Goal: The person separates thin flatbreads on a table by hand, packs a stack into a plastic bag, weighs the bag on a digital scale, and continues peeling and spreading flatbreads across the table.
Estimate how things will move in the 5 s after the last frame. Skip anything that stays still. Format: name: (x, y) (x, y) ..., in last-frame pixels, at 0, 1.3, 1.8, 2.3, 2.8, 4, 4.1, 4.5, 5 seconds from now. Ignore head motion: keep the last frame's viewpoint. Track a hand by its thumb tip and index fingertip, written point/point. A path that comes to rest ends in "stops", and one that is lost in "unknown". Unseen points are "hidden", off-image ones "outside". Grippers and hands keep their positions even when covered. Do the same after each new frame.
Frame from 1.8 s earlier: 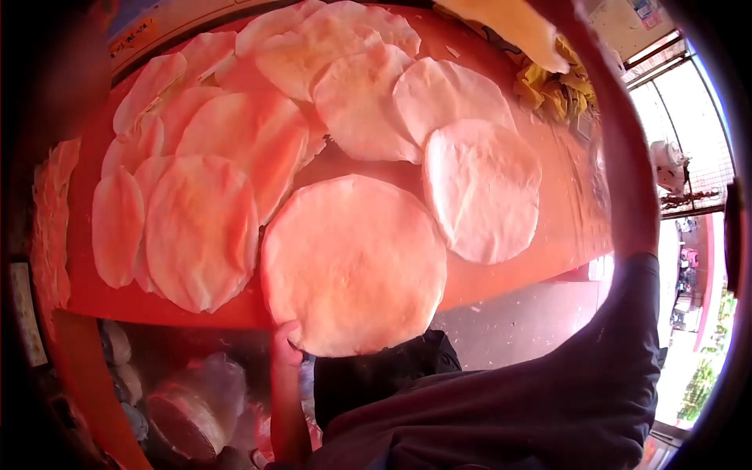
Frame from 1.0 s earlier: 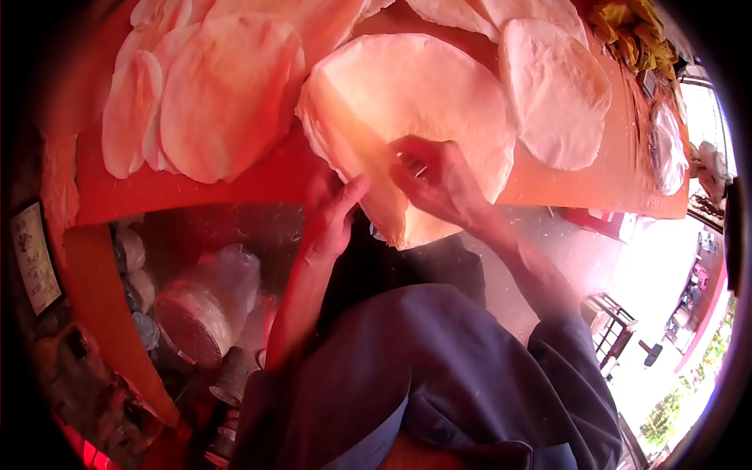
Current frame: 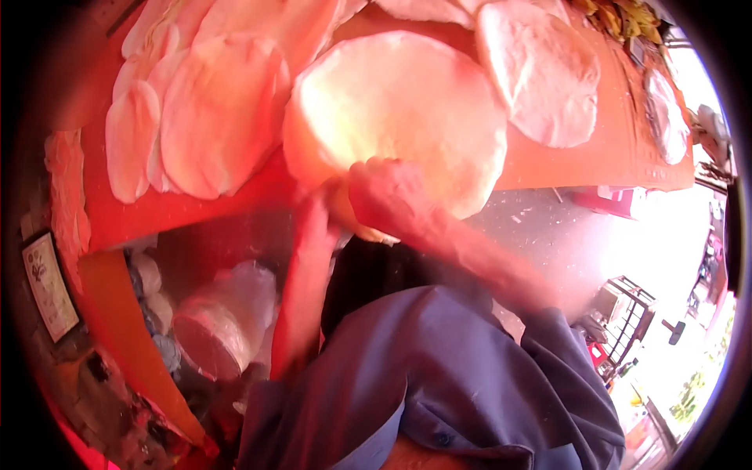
stack of thin flatbreads, thinning to one sheet: (399, 123) (362, 140) (337, 185) (353, 163) (370, 144) (347, 144) (343, 146) (299, 195) (308, 175)
thin round flatbread: (353, 164) (480, 40) (480, 40) (480, 40) (480, 40) (480, 40) (480, 40) hidden hidden
thin round flatbread: hidden (316, 196) (395, 155) (664, 84) (476, 118) stops
thin round flatbread: hidden hidden hidden hidden (336, 188) (296, 182) (311, 187) (432, 127) outside
left hand: (337, 180)/(330, 162) (319, 205)/(320, 178) (284, 210)/(282, 181) (273, 208)/(265, 185) (302, 210)/(292, 175) (279, 206)/(273, 175) (281, 208)/(279, 177) (251, 233)/(246, 196) (252, 237)/(253, 210)
right hand: (362, 189)/(371, 185) (368, 197)/(360, 175) (451, 139)/(443, 140) (665, 90)/(660, 84) (352, 228)/(344, 188) (324, 200)/(327, 173) (344, 188)/(346, 160) (489, 98)/(478, 90) (370, 40)/(388, 38)

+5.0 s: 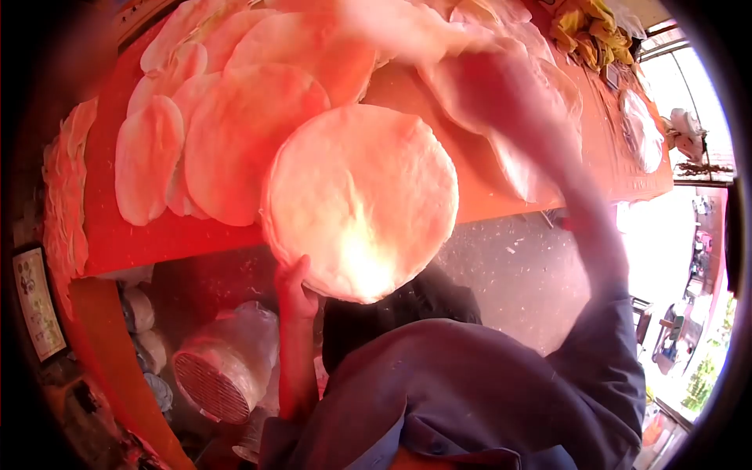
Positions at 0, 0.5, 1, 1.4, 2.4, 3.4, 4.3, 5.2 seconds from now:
stack of thin flatbreads, thinning to one sheet: (360, 202) (358, 188) (355, 188) (367, 192) (242, 236) (260, 161) (281, 158) (281, 203)
thin round flatbread: (411, 29) (372, 80) stops
thin round flatbread: hidden hidden (336, 227) (326, 233) (505, 105) (471, 135) stops
thin round flatbread: hidden hidden hidden hidden hidden (232, 218) (241, 209) (308, 39)
left hand: (304, 259)/(300, 235) (325, 245)/(326, 225) (322, 237)/(317, 217) (317, 239)/(307, 217) (185, 265)/(181, 226) (227, 226)/(232, 209) (238, 233)/(235, 218) (233, 256)/(228, 236)
right hand: (457, 89)/(468, 89) (363, 242)/(356, 218) (369, 228)/(361, 213) (357, 237)/(357, 237) (470, 176)/(476, 168) (257, 244)/(259, 215) (276, 186)/(278, 183) (379, 84)/(384, 75)

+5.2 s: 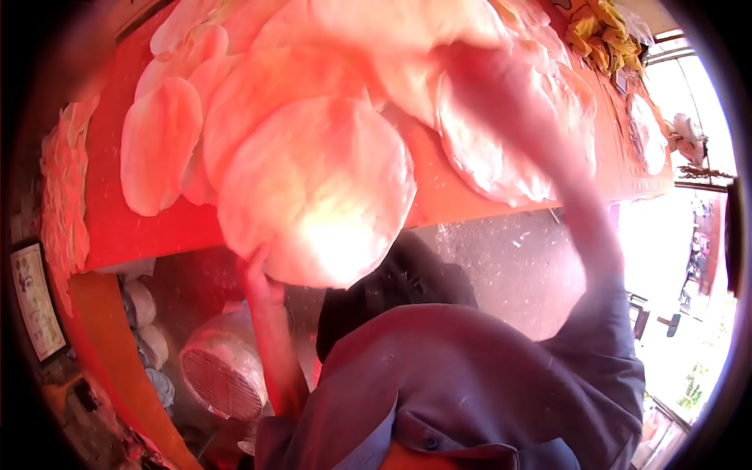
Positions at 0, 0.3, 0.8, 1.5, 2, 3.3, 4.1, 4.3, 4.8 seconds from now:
stack of thin flatbreads, thinning to one sheet: (317, 192) (280, 209) (231, 176) (249, 196) (336, 156) (255, 182) stops
thin round flatbread: (405, 23) (435, 75) (435, 75) (435, 75) (435, 75) hidden hidden hidden hidden
left hand: (265, 247)/(258, 226) (216, 243)/(209, 218) (199, 242)/(180, 204) (124, 167)/(155, 99) (286, 235)/(281, 228) (237, 345)/(237, 340) (290, 364)/(289, 367) (287, 362)/(288, 362) (242, 365)/(244, 361)
right hand: (447, 79)/(452, 71) (382, 241)/(386, 232) (405, 104)/(384, 100) (458, 46)/(408, 37) (421, 144)/(433, 119) (348, 206)/(337, 178) (203, 259)/(171, 246) (201, 255)/(172, 245) (197, 264)/(169, 252)

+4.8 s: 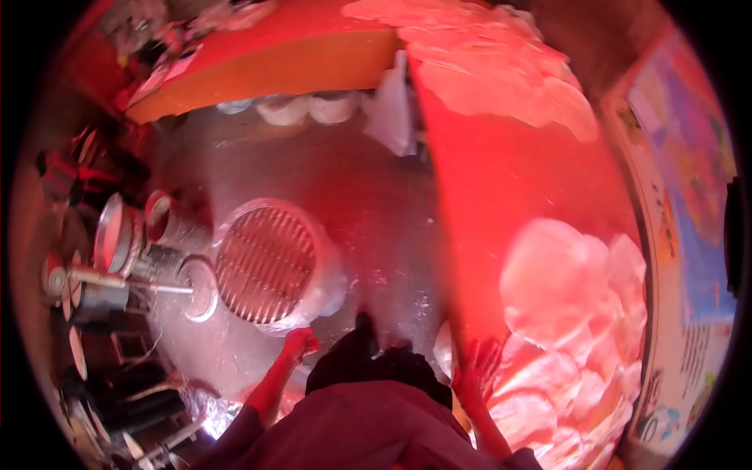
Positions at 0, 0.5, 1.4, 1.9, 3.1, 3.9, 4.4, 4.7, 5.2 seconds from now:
left hand: (310, 331)/(312, 331) (294, 348)/(294, 352) (313, 360)/(307, 345) (342, 360)/(315, 318) (378, 415)/(333, 386) (399, 384)/(335, 367) (414, 361)/(351, 355) (416, 368)/(356, 362) (381, 394)/(341, 385)
right hand: (462, 368)/(481, 342) (450, 353)/(467, 326) (443, 288)/(427, 275) (422, 250)/(390, 240) (396, 279)/(380, 279) (345, 263)/(329, 277) (346, 250)/(331, 265) (348, 249)/(333, 267) (369, 251)/(343, 279)

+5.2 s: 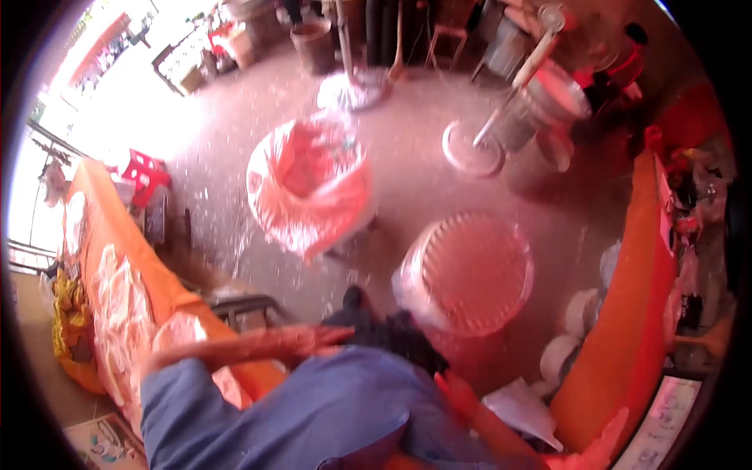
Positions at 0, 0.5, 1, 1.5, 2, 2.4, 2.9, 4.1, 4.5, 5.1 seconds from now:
round slatted bamboo tray: (474, 273) (474, 273) (474, 273) (474, 273) (474, 273) (474, 273) (474, 273) (507, 290) (539, 425) outside
clear plastic bag of stacked flatbreads: (414, 282) (414, 282) (414, 282) (414, 282) (414, 282) (414, 282) (414, 282) (432, 266) (450, 275) (469, 277)
left hand: (323, 372)/(351, 349) (317, 377)/(353, 351) (318, 384)/(356, 355) (305, 373)/(340, 343) (276, 365)/(314, 332) (281, 340)/(311, 313) (398, 318)/(399, 305) (456, 308)/(453, 310) (418, 279)/(410, 280) (441, 279)/(441, 281)
right hand: (441, 401)/(433, 375) (435, 404)/(433, 373) (436, 405)/(433, 377) (428, 397)/(426, 371) (428, 403)/(424, 385) (436, 361)/(440, 340) (496, 309)/(500, 313) (563, 312)/(558, 306) (552, 454)/(553, 446) outside

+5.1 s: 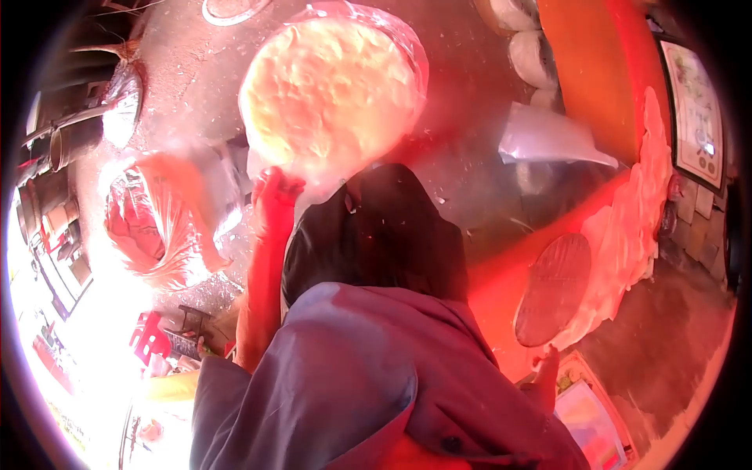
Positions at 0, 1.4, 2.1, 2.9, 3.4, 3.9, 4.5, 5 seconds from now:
clear plastic bag of stacked flatbreads: (333, 96) (307, 98) (304, 128) (295, 128) (306, 107) (304, 146) (319, 129) (209, 246)
left hand: (274, 174)/(278, 174) (297, 117)/(287, 111) (357, 225)/(344, 213) (334, 204)/(344, 195) (305, 203)/(317, 176) (329, 222)/(316, 213) (327, 217)/(324, 199) (275, 296)/(265, 275)
right hand: (560, 333)/(558, 332) (304, 92)/(317, 99) (274, 95)/(288, 98) (258, 51)/(283, 57) (162, 32)/(197, 10) (156, 284)/(132, 199) (148, 337)/(102, 177) unknown

